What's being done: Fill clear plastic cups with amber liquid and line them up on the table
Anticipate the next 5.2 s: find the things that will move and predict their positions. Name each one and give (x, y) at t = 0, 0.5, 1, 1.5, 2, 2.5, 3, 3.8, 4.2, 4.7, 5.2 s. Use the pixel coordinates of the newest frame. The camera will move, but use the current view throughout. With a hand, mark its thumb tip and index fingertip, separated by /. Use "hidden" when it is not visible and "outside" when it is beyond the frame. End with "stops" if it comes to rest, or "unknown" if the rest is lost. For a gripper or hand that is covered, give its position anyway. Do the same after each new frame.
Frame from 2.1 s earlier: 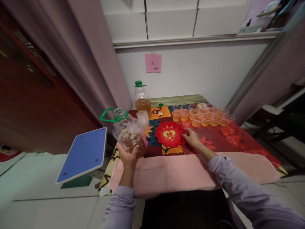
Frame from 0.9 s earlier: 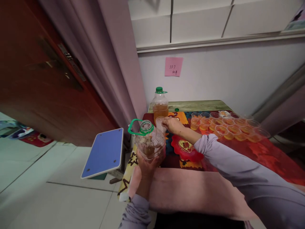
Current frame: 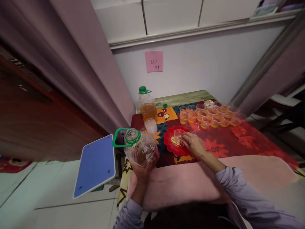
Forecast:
open plastic jug with green handle: (141, 148) (140, 147) (144, 146) (159, 150) (159, 149) (158, 150) stops
left hand: (150, 158)/(134, 152) (153, 159)/(131, 151) (152, 157)/(135, 149) (161, 163)/(146, 146) (158, 161)/(145, 145) (159, 161)/(147, 144) (161, 160)/(149, 145) (160, 161)/(151, 144) stops
right hand: (181, 139)/(180, 141) (181, 142)/(179, 134) (157, 171)/(155, 151) (163, 167)/(154, 156) (165, 165)/(153, 155) (165, 165)/(155, 161) (167, 166)/(155, 162) (168, 165)/(156, 164) (168, 165)/(158, 164) (168, 164)/(157, 164) (167, 164)/(156, 163)

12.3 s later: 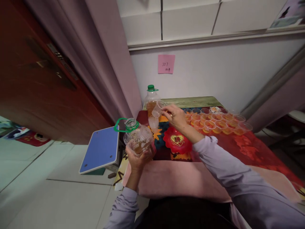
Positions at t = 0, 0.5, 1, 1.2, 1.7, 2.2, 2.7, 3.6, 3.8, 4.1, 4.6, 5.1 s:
open plastic jug with green handle: hidden hidden (139, 140) (145, 136) (152, 145) (154, 144) stops
clear plastic cup: (158, 109) (177, 136) stops
right hand: (163, 113)/(161, 112) (181, 138)/(177, 138) (168, 150)/(167, 146) (157, 159)/(158, 147) (158, 157)/(151, 154) (161, 154)/(153, 156) (163, 154)/(154, 155) (163, 153)/(155, 155) stops

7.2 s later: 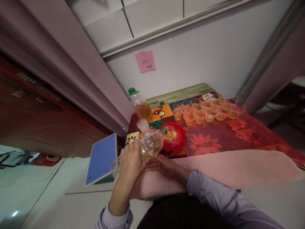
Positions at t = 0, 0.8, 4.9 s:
right hand: (154, 155)/(148, 159) (154, 155)/(149, 156) (146, 126)/(145, 128)

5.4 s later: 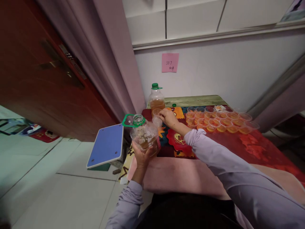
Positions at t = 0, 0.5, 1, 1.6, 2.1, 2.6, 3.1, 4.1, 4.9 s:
open plastic jug with green handle: (144, 135) (145, 134) (145, 135) (156, 140) (161, 143) (161, 142) (162, 141) stops
clear plastic cup: (157, 116) (183, 134) stops
left hand: (152, 147)/(139, 137) (153, 145)/(139, 137) (152, 144)/(138, 137) (158, 152)/(145, 137) (164, 155)/(152, 136) (164, 151)/(155, 131) (165, 149)/(158, 131) stops
right hand: (159, 116)/(158, 116) (187, 135)/(185, 136) (179, 141)/(179, 136) (161, 156)/(156, 144) (165, 158)/(157, 146) unknown

